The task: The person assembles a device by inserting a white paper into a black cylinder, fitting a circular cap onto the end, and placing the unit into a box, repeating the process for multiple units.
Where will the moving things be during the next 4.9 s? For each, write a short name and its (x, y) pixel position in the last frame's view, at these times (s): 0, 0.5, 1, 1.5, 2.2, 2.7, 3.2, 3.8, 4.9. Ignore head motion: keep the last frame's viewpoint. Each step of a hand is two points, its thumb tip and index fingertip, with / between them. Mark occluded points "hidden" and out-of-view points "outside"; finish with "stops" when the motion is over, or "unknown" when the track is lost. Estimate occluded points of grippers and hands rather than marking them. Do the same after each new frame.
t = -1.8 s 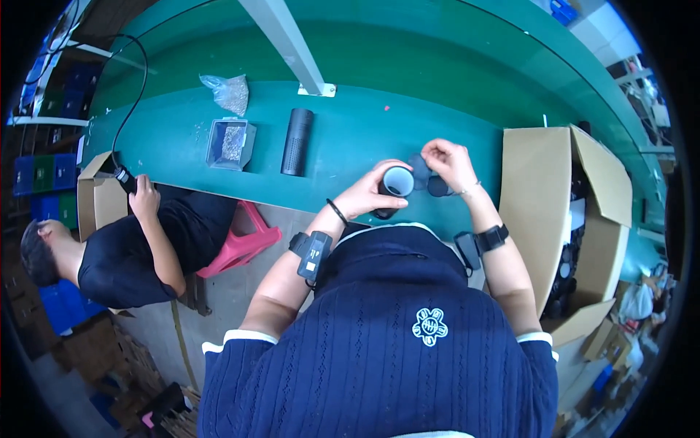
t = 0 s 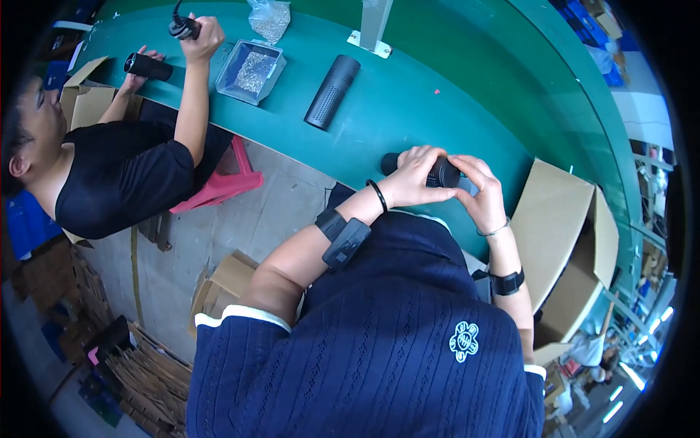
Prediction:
black cylinder: (421, 169) (420, 170) (416, 167) (415, 176) (432, 164) (490, 113) (548, 113) (572, 146) (572, 146)
black cylinder: (331, 92) (331, 92) (331, 92) (331, 92) (331, 92) (331, 92) (346, 103) (485, 144) (419, 144)
black round cap: (452, 173) (452, 173) (437, 174) (440, 185) (439, 164) hidden hidden hidden hidden
left hand: (448, 194)/(446, 155) (452, 188)/(445, 158) (441, 186)/(439, 146) (450, 202)/(446, 147) (449, 181)/(443, 136) (365, 122)/(332, 92) (343, 129)/(318, 108) (405, 143)/(412, 150) (409, 159)/(400, 106)
right hand: (449, 195)/(452, 160) (447, 195)/(452, 164) (443, 178)/(439, 156) (446, 187)/(438, 166) (449, 163)/(439, 150) (479, 147)/(498, 123) (539, 126)/(557, 123) (493, 173)/(513, 141) (548, 272)/(552, 277)

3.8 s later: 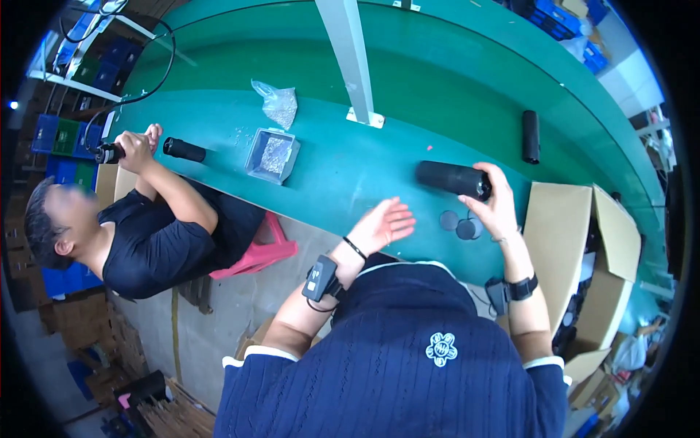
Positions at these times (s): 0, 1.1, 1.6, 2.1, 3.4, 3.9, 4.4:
black cylinder: (453, 180) (402, 194) stops
white paper sheet: hidden (574, 276) (582, 277) (574, 273) (459, 238) (455, 259) (453, 261)
left hand: (392, 195)/(403, 202) (400, 209)/(384, 165) (392, 224)/(363, 181) (372, 238)/(368, 224) (452, 233)/(458, 226) (437, 254)/(455, 244) (426, 254)/(450, 251)
right hand: (464, 203)/(477, 170) (568, 289)/(574, 292) (569, 287)/(572, 291) (574, 282)/(576, 285) (469, 259)/(474, 239) (462, 267)/(461, 247) (472, 250)/(471, 244)

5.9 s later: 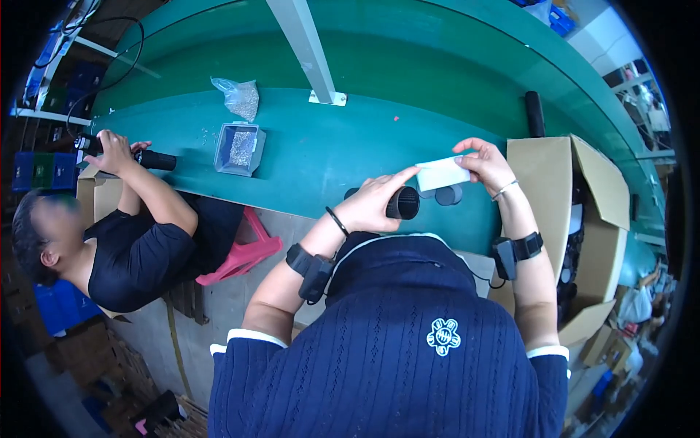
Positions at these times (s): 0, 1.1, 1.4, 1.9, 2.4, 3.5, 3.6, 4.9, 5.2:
black cylinder: (388, 201) (402, 183) (398, 186) (397, 190) hidden (384, 184) (379, 182) (413, 185) (407, 182)
black round cap: hidden hidden hidden hidden hidden (428, 183) (427, 184) (436, 161) (449, 156)
white paper sheet: (443, 173) (406, 170) (404, 177) (399, 184) hidden (382, 172) (376, 168) (417, 167) (413, 173)
left hand: (397, 217)/(416, 171) (414, 193)/(400, 157) (407, 201)/(399, 168) (402, 210)/(396, 195) (402, 209)/(395, 197) (386, 194)/(380, 159) (380, 191)/(372, 153) (420, 197)/(432, 161) (419, 198)/(423, 163)
right hand: (457, 161)/(457, 153) (420, 179)/(407, 163) (420, 193)/(415, 183) (415, 202)/(410, 191) (411, 205)/(410, 195) (430, 180)/(429, 162) (431, 194)/(426, 170) (454, 161)/(427, 151) (453, 170)/(441, 137)

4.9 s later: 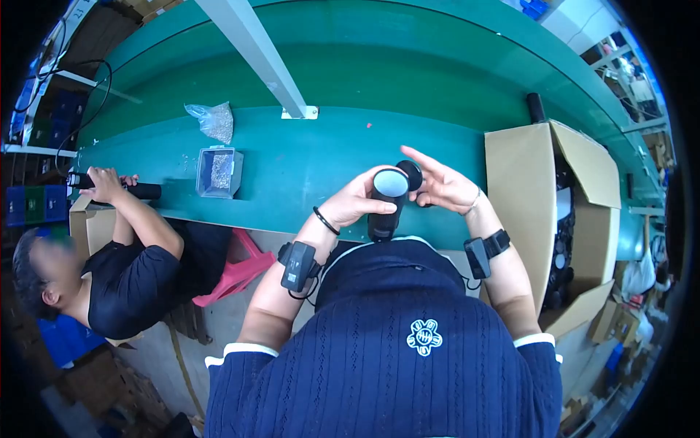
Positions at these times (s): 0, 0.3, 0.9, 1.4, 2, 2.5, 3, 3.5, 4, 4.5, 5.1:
black cylinder: (386, 204) (381, 199) (385, 198) (381, 200) (380, 201) (380, 205) (378, 196) (377, 184) (478, 87) (498, 103) (498, 103)
black cylinder: (142, 191) (142, 191) (142, 191) (142, 191) (142, 191) (142, 191) (142, 191) (142, 191) (287, 173) (321, 160) (332, 153)
black round cap: (409, 175) (422, 167) (399, 191) (403, 194) (402, 195) (396, 202) (386, 194) hidden hidden hidden hidden
left hand: (395, 214)/(405, 174) (396, 212)/(398, 176) (405, 214)/(397, 176) (408, 203)/(401, 179) (407, 205)/(401, 182) (404, 214)/(391, 175) (400, 208)/(387, 170) (361, 168)/(362, 153) (284, 193)/(271, 187) (331, 165)/(306, 144) (343, 163)/(319, 132)
right hand: (426, 175)/(400, 164) (427, 183)/(413, 148) (409, 208)/(397, 177) (408, 213)/(400, 183) (406, 216)/(399, 186) (400, 198)/(389, 188) (392, 188)/(382, 182) (388, 222)/(383, 169) (467, 103)/(487, 90) (455, 129)/(454, 117) (559, 218)/(560, 211)

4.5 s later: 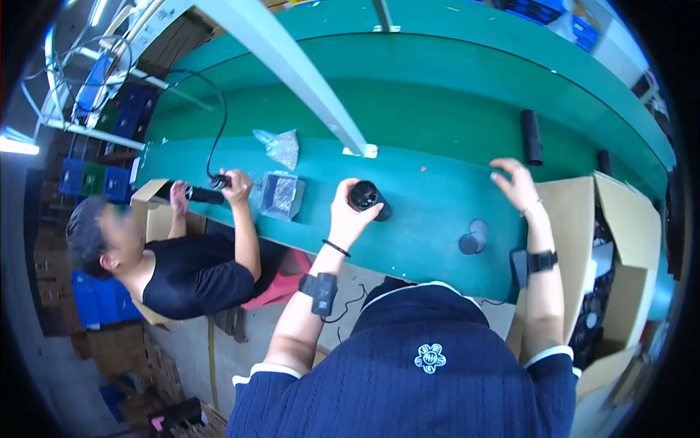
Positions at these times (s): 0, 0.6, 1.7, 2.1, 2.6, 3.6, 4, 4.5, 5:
black cylinder: (369, 200) (379, 192) (401, 183) stops
white paper sheet: hidden hidden hidden hidden hidden hidden (551, 198) (421, 256) (417, 267)
left hand: (378, 205)/(358, 183) (392, 203)/(372, 172) (403, 234)/(400, 218) (407, 242)/(408, 233) (406, 239)/(408, 229) (407, 246)/(408, 241) (427, 225)/(446, 236) (416, 251)/(423, 239) (403, 263)/(412, 254)
right hand: (498, 176)/(498, 164) (600, 268)/(601, 261) (614, 287)/(618, 285) (598, 277)/(601, 278) (597, 274)/(601, 269) (609, 236)/(616, 238) (562, 239)/(563, 229) (437, 256)/(441, 231) (427, 254)/(425, 247)

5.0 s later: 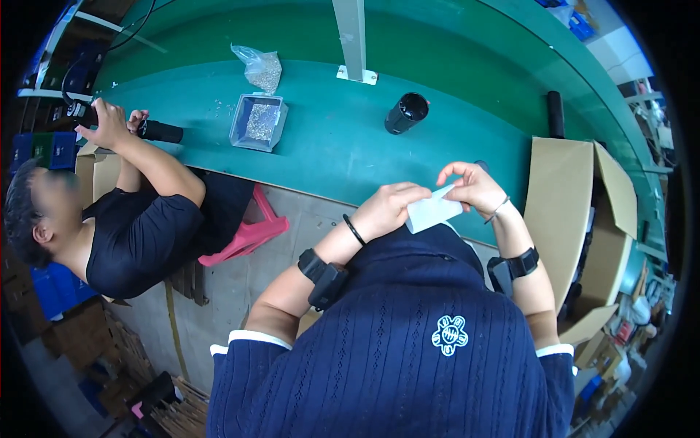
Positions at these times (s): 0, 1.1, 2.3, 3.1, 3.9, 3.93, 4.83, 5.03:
black cylinder: (406, 114) (424, 178) (420, 183) (413, 195) (413, 193) (412, 190) (407, 169) (415, 171)
white paper sheet: (433, 209) (489, 159) (448, 160) (421, 190) (419, 185) (418, 182) (411, 147) (423, 158)
left hand: (417, 204)/(430, 193) (437, 190)/(444, 154) (443, 179)/(436, 152) (421, 214)/(413, 201) (421, 213)/(417, 200) (421, 209)/(416, 197) (428, 172)/(413, 140) (432, 182)/(422, 147)
right hand: (445, 194)/(442, 186) (506, 154)/(505, 144) (465, 159)/(452, 150) (439, 207)/(432, 196) (433, 207)/(427, 197) (432, 205)/(426, 194) (472, 184)/(469, 161) (472, 201)/(466, 174)

